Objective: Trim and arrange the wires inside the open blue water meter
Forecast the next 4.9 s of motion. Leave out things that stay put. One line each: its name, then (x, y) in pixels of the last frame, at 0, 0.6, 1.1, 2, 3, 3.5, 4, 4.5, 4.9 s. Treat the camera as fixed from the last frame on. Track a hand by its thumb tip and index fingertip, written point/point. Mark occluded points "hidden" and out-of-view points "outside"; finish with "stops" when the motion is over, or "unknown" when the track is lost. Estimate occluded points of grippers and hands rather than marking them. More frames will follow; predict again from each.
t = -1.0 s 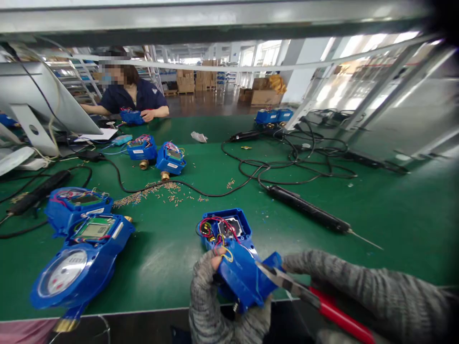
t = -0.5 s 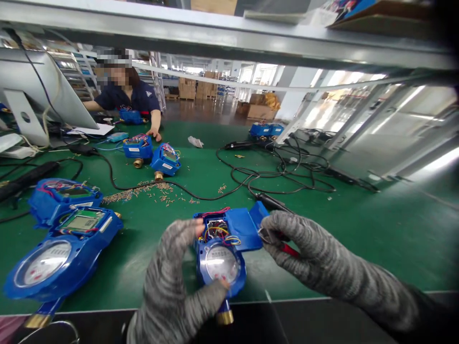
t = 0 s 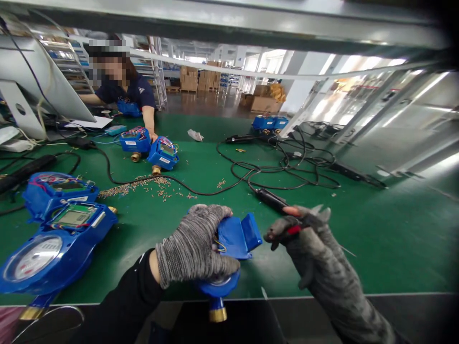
red-handled cutting pliers: (298, 227) (306, 266) (273, 264) (269, 264) (272, 268) (274, 265) (268, 258) (273, 264) (275, 263)
blue plastic meter cover: (240, 236) (247, 237) (247, 232) (249, 233) (247, 233) (246, 231) (245, 229) (248, 230) (249, 229)
left hand: (235, 265)/(233, 214) (237, 268)/(233, 215) (239, 264)/(233, 215) (241, 268)/(231, 215) (241, 264)/(233, 217) (243, 260)/(233, 215) (237, 261)/(228, 215) (241, 261)/(231, 216) (245, 257)/(234, 215)
right hand: (294, 232)/(284, 212) (303, 273)/(298, 244) (288, 274)/(275, 246) (283, 267)/(271, 252) (293, 274)/(276, 251) (294, 270)/(280, 248) (280, 263)/(264, 238) (301, 281)/(268, 251) (303, 274)/(277, 253)

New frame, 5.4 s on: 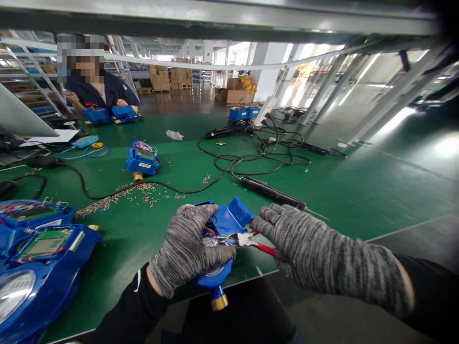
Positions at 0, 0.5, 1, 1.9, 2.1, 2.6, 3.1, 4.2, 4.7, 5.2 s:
blue water meter: (212, 254) (209, 253) (211, 251) (209, 255) (205, 254) (204, 250) (209, 245) (209, 246) (211, 244) (210, 249)
red-handled cutting pliers: (258, 242) (257, 238) (256, 238) (257, 243) (255, 240) (225, 205) (236, 205) (234, 210) (233, 209) (276, 219)
blue plastic meter cover: (232, 217) (231, 215) (231, 214) (230, 216) (226, 214) (216, 218) (217, 214) (216, 218) (216, 217) (219, 221)
left hand: (230, 249)/(214, 208) (226, 241)/(214, 206) (226, 238)/(216, 204) (227, 239)/(217, 207) (219, 239)/(216, 215) (206, 241)/(211, 230) (212, 238)/(217, 232) (201, 244)/(210, 243) (203, 242)/(209, 240) (216, 246)/(207, 241)
right hand: (280, 257)/(253, 233) (282, 246)/(253, 226) (276, 242)/(255, 230) (270, 245)/(253, 230) (274, 256)/(255, 235) (226, 208)/(221, 197) (230, 212)/(229, 201) (226, 215)/(226, 216) (223, 213)/(223, 211) (262, 224)/(262, 208)

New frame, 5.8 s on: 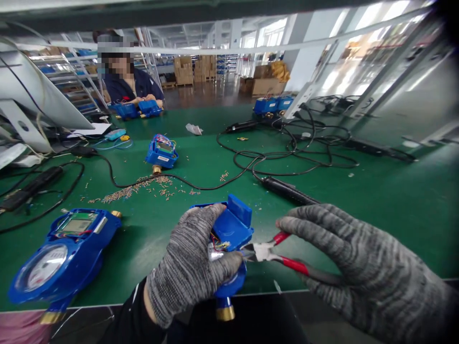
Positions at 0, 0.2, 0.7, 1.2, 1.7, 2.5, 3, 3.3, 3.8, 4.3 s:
blue water meter: (221, 256) (219, 258) (217, 260) (220, 256) (221, 258) (216, 260) (220, 258) (221, 256) (220, 250) (217, 247)
red-handled cutting pliers: (280, 252) (273, 246) (269, 249) (270, 250) (272, 250) (300, 212) (263, 202) (262, 203) (280, 192) (276, 189)
blue plastic meter cover: (234, 224) (234, 222) (242, 226) (246, 225) (248, 226) (244, 229) (238, 222) (240, 220) (244, 212) (242, 211)
left hand: (236, 252)/(224, 208) (235, 255)/(223, 211) (235, 254)/(231, 214) (238, 254)/(235, 211) (240, 257)/(236, 210) (240, 259)/(229, 228) (228, 250)/(230, 247) (217, 248)/(228, 245) (203, 245)/(212, 244) (208, 238)/(212, 233)
right hand: (297, 256)/(279, 227) (289, 249)/(272, 219) (290, 250)/(269, 220) (299, 243)/(272, 227) (293, 241)/(276, 230) (284, 224)/(285, 215) (245, 215)/(248, 201) (247, 213)/(249, 198) (253, 203)/(257, 193) (250, 201)/(253, 190)

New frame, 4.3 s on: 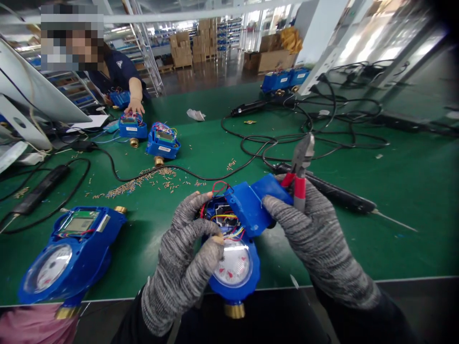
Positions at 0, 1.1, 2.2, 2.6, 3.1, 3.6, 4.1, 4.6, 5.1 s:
red-handled cutting pliers: (298, 178) (299, 182) (296, 179) (290, 177) (296, 176) (299, 179) (300, 184) (303, 187) (305, 189)
blue plastic meter cover: (256, 204) (249, 198) (246, 202) (248, 199) (248, 199) (248, 203) (249, 205) (249, 206) (251, 208)
left hand: (218, 239)/(223, 233) (190, 212)/(196, 212) (211, 234)/(212, 235) (211, 236)/(211, 236) (198, 231)/(201, 230) (199, 236)/(202, 231) (202, 269)/(212, 259) (201, 253)/(203, 249) (204, 249)/(204, 249)
right hand: (266, 194)/(269, 180) (258, 193)/(260, 181) (254, 194)/(262, 182) (254, 193)/(259, 185) (257, 192)/(262, 181) (256, 196)/(264, 182) (254, 198)/(264, 184) (257, 200)/(267, 185) (255, 202)/(265, 193)

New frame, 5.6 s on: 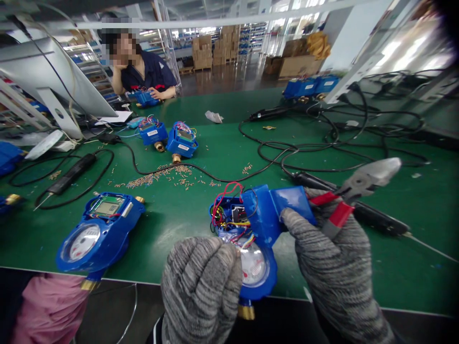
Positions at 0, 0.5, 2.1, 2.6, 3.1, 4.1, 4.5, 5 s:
red-handled cutting pliers: (339, 203) (348, 209) (328, 192) (331, 194) (334, 197) (335, 197) (333, 198) (329, 197)
left hand: (227, 260)/(232, 252) (232, 255)/(237, 244) (227, 248)/(228, 251) (227, 250)/(228, 251) (224, 258)/(222, 244) (245, 255)/(247, 254) (243, 252)/(245, 258) (245, 252)/(245, 253)
right hand: (280, 208)/(292, 201) (286, 209)/(295, 201) (280, 204)/(287, 193) unknown

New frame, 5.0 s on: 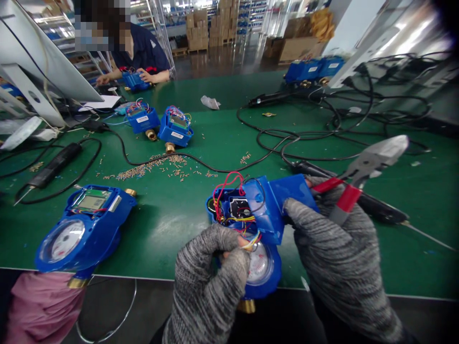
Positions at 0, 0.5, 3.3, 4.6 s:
red-handled cutting pliers: (344, 187) (344, 186) hidden (339, 195)
left hand: (245, 250)/(245, 251) (250, 250)/(248, 255) (224, 244)/(231, 243) (225, 248)/(203, 217)

